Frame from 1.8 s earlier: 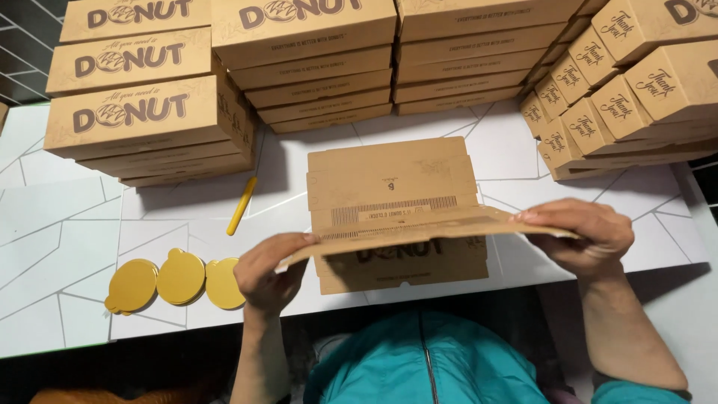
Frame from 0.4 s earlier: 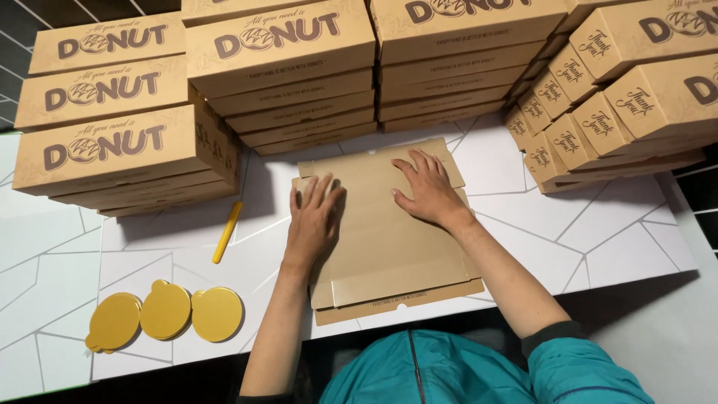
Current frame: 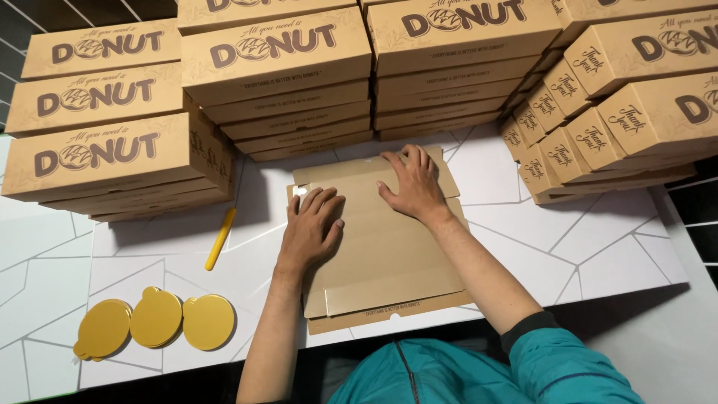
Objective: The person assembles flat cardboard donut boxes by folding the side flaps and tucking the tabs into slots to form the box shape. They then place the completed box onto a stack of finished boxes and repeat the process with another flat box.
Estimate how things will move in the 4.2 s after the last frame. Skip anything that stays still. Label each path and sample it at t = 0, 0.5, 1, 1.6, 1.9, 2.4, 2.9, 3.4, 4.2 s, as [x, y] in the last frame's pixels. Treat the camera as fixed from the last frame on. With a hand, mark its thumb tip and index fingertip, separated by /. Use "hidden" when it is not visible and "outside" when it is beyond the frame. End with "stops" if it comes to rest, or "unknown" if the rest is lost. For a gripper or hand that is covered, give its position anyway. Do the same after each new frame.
left hand: [340, 223]/[344, 200] [341, 229]/[343, 201] [364, 207]/[367, 175] [330, 208]/[304, 184] [345, 214]/[332, 185] [343, 219]/[321, 186] [375, 259]/[368, 226] [374, 269]/[361, 274] [374, 245]/[373, 213]
right hand: [380, 187]/[385, 158] [380, 202]/[383, 178] [375, 203]/[376, 174] [406, 183]/[421, 159] [389, 196]/[388, 169] [400, 184]/[397, 160] [406, 179]/[396, 168] [400, 265]/[398, 229] [386, 248]/[381, 210]

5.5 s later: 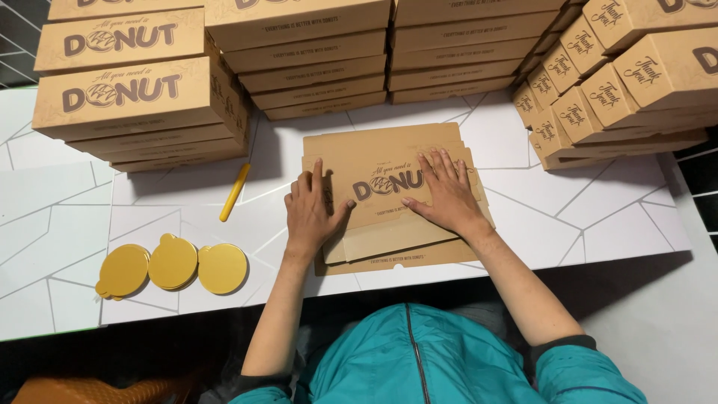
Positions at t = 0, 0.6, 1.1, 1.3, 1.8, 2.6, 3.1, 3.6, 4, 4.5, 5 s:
flat cardboard donut box: [393, 191] [391, 190] [394, 192] [393, 185] [391, 181] [390, 169] [389, 168] [374, 169] [379, 171] [394, 176] [389, 167]
left hand: [353, 201]/[316, 162] [341, 198]/[313, 161] [369, 232]/[371, 212] [373, 231]/[376, 209] [387, 262]/[377, 208] [375, 238]/[384, 215] [362, 241]/[338, 211] [361, 246]/[339, 204] [349, 245]/[340, 221] [330, 225]/[324, 189] [331, 193]/[306, 161]
right hand: [402, 201]/[419, 157] [413, 215]/[413, 170] [411, 149]/[414, 136] [418, 127]/[409, 110] [410, 237]/[405, 200] [396, 231]/[392, 207] [440, 223]/[461, 191] [445, 226]/[446, 194] [460, 226]/[473, 220] [478, 212]/[495, 189] [458, 174]/[471, 146]

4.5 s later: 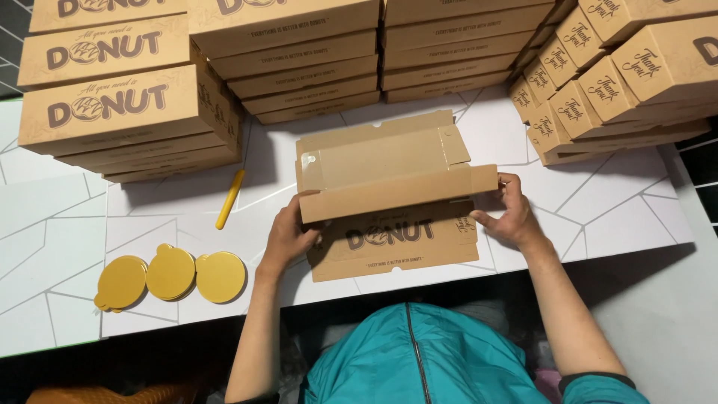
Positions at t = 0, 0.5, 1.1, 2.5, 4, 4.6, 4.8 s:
flat cardboard donut box: [390, 177] [385, 168] [387, 167] [386, 167] [386, 168] [380, 166] [381, 165]
left hand: [327, 229]/[319, 193] [327, 196]/[300, 164] [373, 222]/[369, 190] [375, 222]/[371, 191] [350, 224]/[345, 194] [359, 190]/[360, 163] [332, 186]/[315, 160]
right hand: [476, 210]/[493, 186] [455, 173]/[468, 143] [381, 226]/[371, 192] [398, 214]/[404, 180] [416, 208]/[419, 176] [387, 206]/[383, 175] [409, 190]/[420, 161]

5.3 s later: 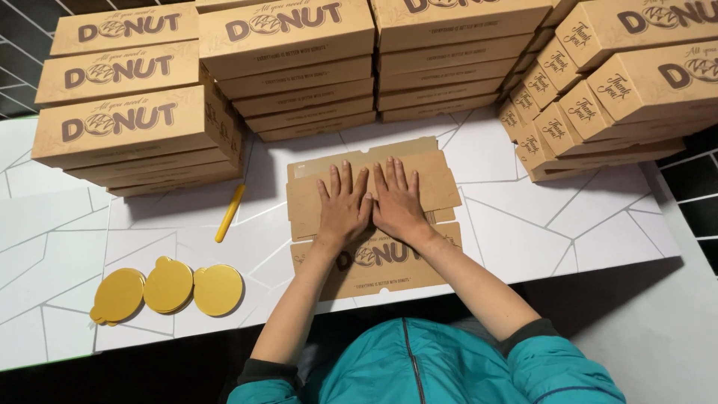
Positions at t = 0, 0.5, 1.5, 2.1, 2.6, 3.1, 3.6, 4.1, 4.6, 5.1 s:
flat cardboard donut box: [372, 187] [371, 190] [380, 181] [378, 201] [378, 200] [383, 215] stops
left hand: [367, 198]/[362, 170] [326, 197]/[312, 174] [302, 206]/[285, 188] [302, 242]/[320, 228] [369, 236]/[362, 202] [368, 231]/[354, 193] [389, 181]/[390, 154] stops
right hand: [369, 195]/[375, 165] [413, 184]/[429, 157] [460, 173]/[472, 155] [463, 235]/[449, 229] [413, 284]/[427, 228] [442, 216]/[447, 193] [427, 150]/[425, 137] [404, 159]/[406, 140] [402, 161]/[409, 142] [398, 161]/[406, 143]

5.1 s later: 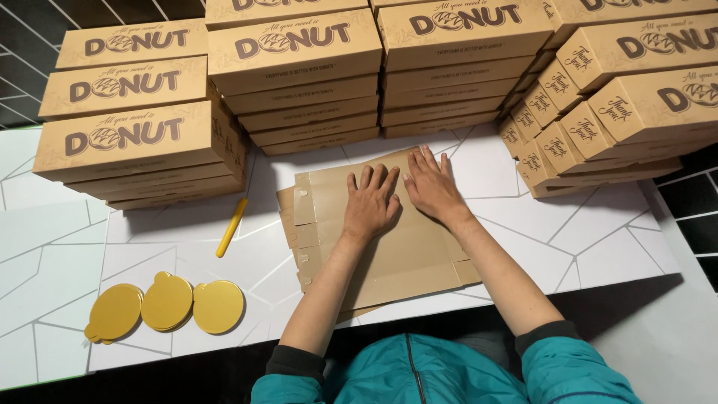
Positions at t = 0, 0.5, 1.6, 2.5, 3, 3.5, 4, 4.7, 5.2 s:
right hand: [402, 177]/[409, 158] [404, 181]/[412, 162] [412, 200]/[415, 182] [409, 188]/[423, 166] [427, 218]/[441, 200] [463, 223]/[464, 200] [431, 231]/[427, 211] [424, 228]/[434, 207] [418, 232]/[433, 209]

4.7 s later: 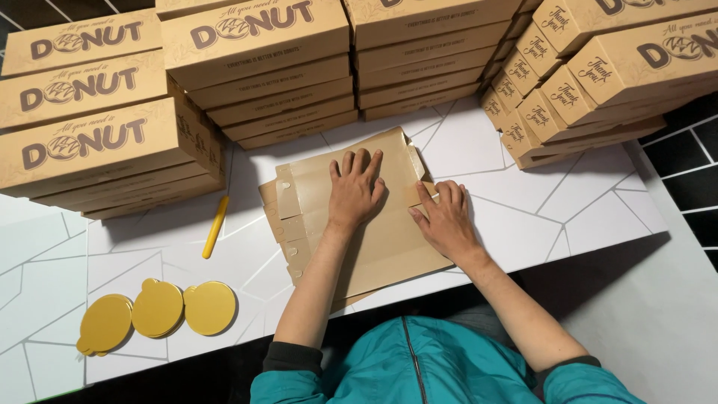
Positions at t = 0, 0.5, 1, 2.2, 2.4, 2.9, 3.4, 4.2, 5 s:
right hand: [411, 210]/[419, 188] [404, 215]/[418, 190] [434, 221]/[453, 196] [408, 268]/[427, 234] [403, 248]/[421, 219] [404, 259]/[423, 228] [404, 273]/[426, 239] [398, 246]/[420, 214] [403, 252]/[424, 218]

